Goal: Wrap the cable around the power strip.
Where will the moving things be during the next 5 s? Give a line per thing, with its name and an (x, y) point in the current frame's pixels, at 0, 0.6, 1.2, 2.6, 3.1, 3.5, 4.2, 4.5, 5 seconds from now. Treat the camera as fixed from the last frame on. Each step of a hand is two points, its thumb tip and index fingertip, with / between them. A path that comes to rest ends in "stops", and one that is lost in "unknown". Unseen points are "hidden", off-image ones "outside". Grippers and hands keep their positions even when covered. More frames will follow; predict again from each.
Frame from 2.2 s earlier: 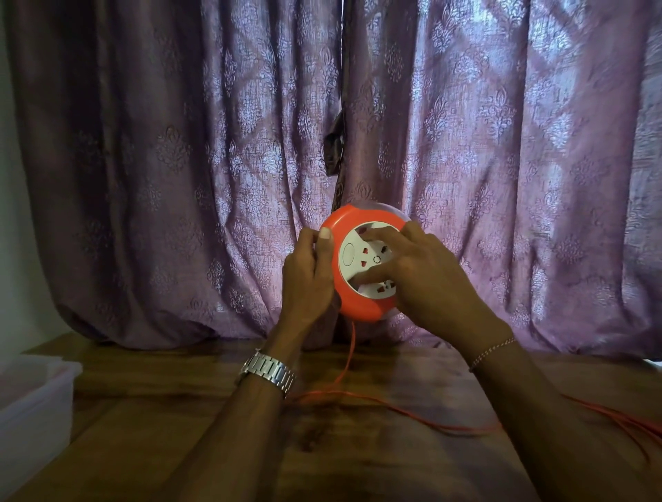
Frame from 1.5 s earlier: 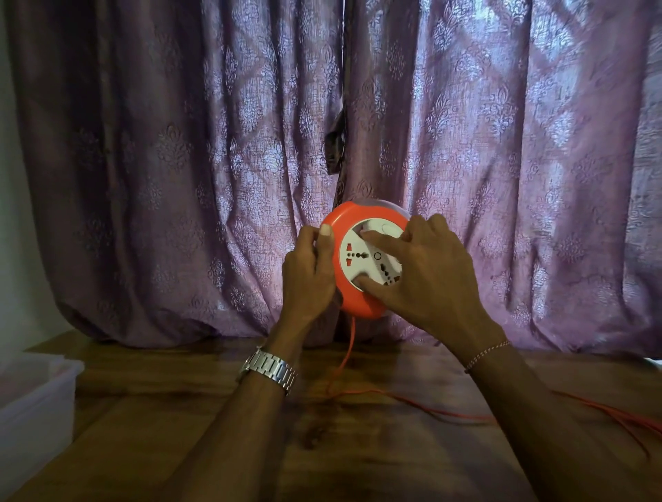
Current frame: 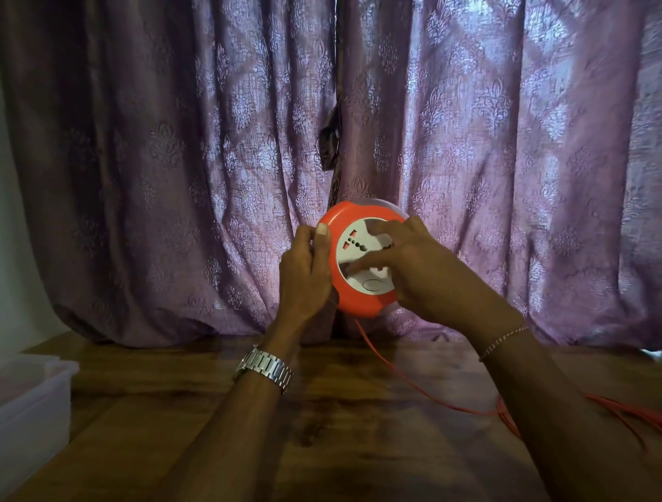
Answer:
right hand: (388, 293)/(349, 272) (347, 272)/(364, 222) (381, 296)/(347, 275) (382, 282)/(347, 252) (367, 254)/(377, 231) (376, 286)/(343, 263) (348, 259)/(363, 218) (379, 280)/(350, 273) (364, 275)/(349, 231)

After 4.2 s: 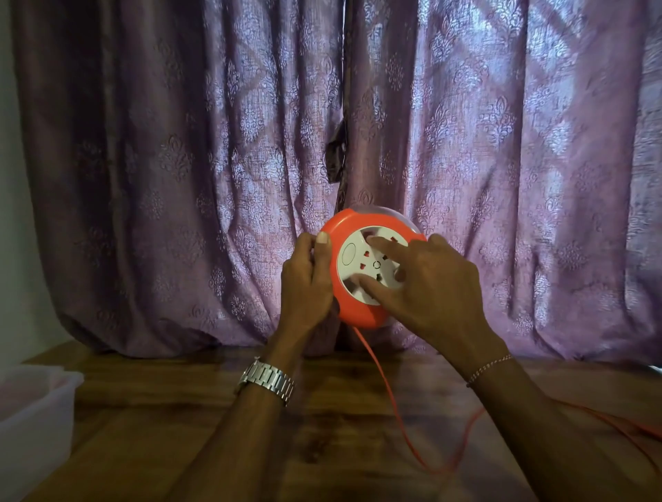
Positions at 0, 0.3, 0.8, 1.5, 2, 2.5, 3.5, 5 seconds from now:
left hand: (322, 233)/(325, 257) (321, 232)/(325, 256) (326, 234)/(329, 258) (327, 237)/(328, 262) (329, 235)/(331, 260) (330, 236)/(331, 258) (328, 235)/(331, 259) (336, 238)/(337, 258)
right hand: (356, 273)/(371, 232) (387, 294)/(357, 286) (372, 289)/(357, 245) (372, 274)/(371, 242) (394, 315)/(353, 293) (373, 292)/(358, 249) (381, 290)/(353, 256) (357, 271)/(389, 239)

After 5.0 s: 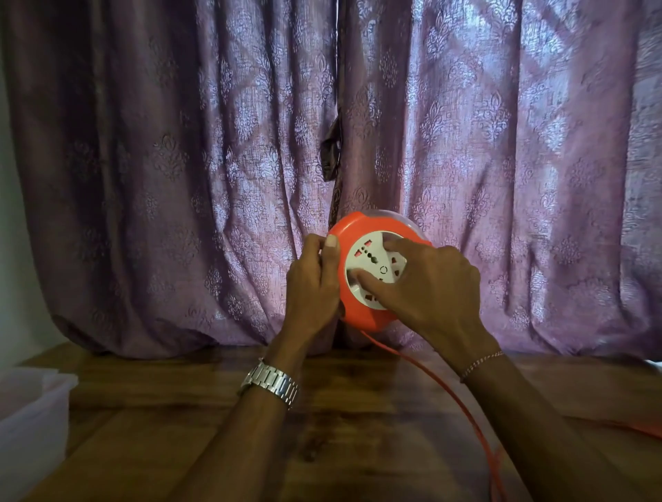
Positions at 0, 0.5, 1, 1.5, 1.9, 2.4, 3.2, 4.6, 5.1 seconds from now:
right hand: (352, 270)/(384, 237) (383, 301)/(345, 275) (358, 295)/(364, 241) (389, 271)/(375, 254) (388, 287)/(343, 265) (355, 269)/(376, 235) (368, 297)/(360, 243) (380, 281)/(355, 252) (380, 293)/(349, 271)

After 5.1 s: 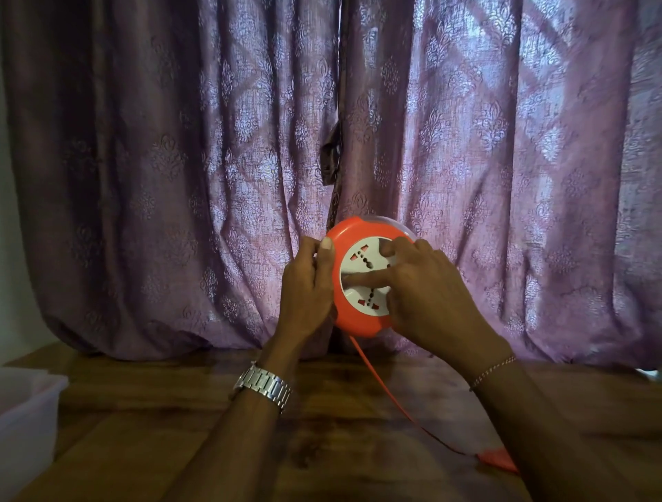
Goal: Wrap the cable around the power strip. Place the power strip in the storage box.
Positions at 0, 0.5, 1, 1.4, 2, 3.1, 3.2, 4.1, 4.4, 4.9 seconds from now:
orange and white round power strip reel: (374, 275) (376, 276) (371, 274) (371, 270) (373, 275) (369, 285) (369, 286) (324, 300) (244, 304) (161, 310)
clear plastic storage box with red latches: (25, 429) (25, 429) (25, 429) (25, 429) (25, 429) (25, 429) (25, 429) (25, 429) (25, 429) outside
left hand: (326, 240)/(327, 261) (328, 240)/(328, 262) (323, 240)/(323, 263) (321, 235)/(324, 259) (326, 238)/(326, 260) (329, 242)/(327, 267) (328, 239)/(324, 266) (250, 264)/(266, 292) (134, 275)/(153, 314) outside
right hand: (378, 298)/(347, 275) (349, 285)/(371, 238) (386, 302)/(353, 288) (374, 298)/(347, 260) (349, 281)/(370, 240) (366, 311)/(353, 264) (362, 307)/(353, 261) (352, 276)/(335, 292) (257, 270)/(258, 296) (152, 277)/(172, 305)

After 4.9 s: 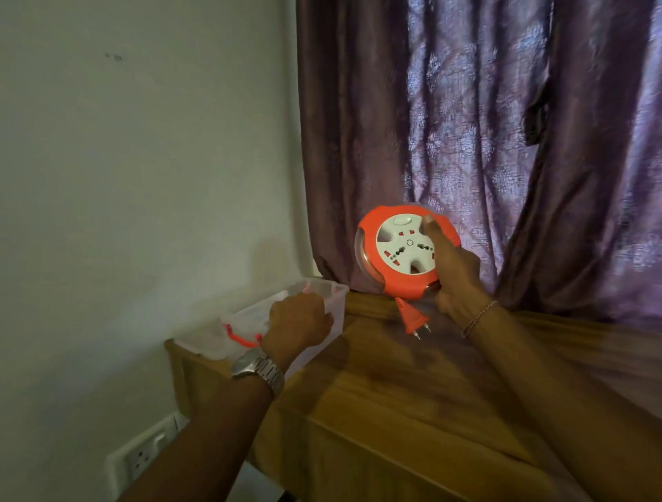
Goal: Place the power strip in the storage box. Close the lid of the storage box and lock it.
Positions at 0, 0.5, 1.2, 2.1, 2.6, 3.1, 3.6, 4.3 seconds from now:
orange and white round power strip reel: (409, 246) (461, 257) (618, 255) (567, 364) stops
clear plastic storage box with red latches: (287, 328) (369, 332) (596, 382) (602, 384) (600, 392) stops
clear plastic lid: (207, 338) (207, 338) (207, 338) (207, 338) (207, 338) (207, 338) (229, 313) (307, 276)
left hand: (328, 306)/(312, 302) (382, 319)/(366, 320) (598, 368)/(560, 344) (575, 363)/(539, 306) (521, 344)/(497, 299) (302, 319)/(278, 304) (235, 331)/(210, 333) (274, 315)/(255, 291)
right hand: (423, 219)/(422, 241) (470, 228)/(468, 246) (640, 216)/(632, 229) (570, 343)/(576, 359) (520, 297)/(547, 287) (318, 300)/(331, 298) (252, 314)/(269, 297) (369, 241)/(354, 267)

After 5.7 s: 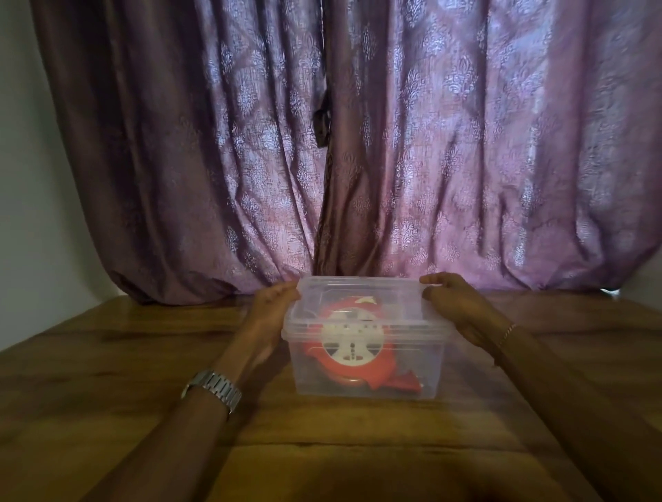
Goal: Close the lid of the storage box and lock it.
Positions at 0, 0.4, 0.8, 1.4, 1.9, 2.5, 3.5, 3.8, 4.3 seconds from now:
left hand: (302, 293)/(314, 285) (300, 300)/(309, 294) (299, 301)/(308, 296) (300, 302)/(304, 300) (302, 306)/(310, 301) (304, 311)/(311, 303) (306, 312)/(305, 317) (307, 305)/(287, 318) (305, 303)/(293, 317)
right hand: (427, 291)/(420, 281) (428, 294)/(414, 292) (424, 289)/(412, 296) (424, 297)/(416, 298) (423, 301)/(420, 303) (429, 300)/(425, 292) (420, 304)/(440, 318) (420, 296)/(452, 316) (423, 296)/(450, 312)

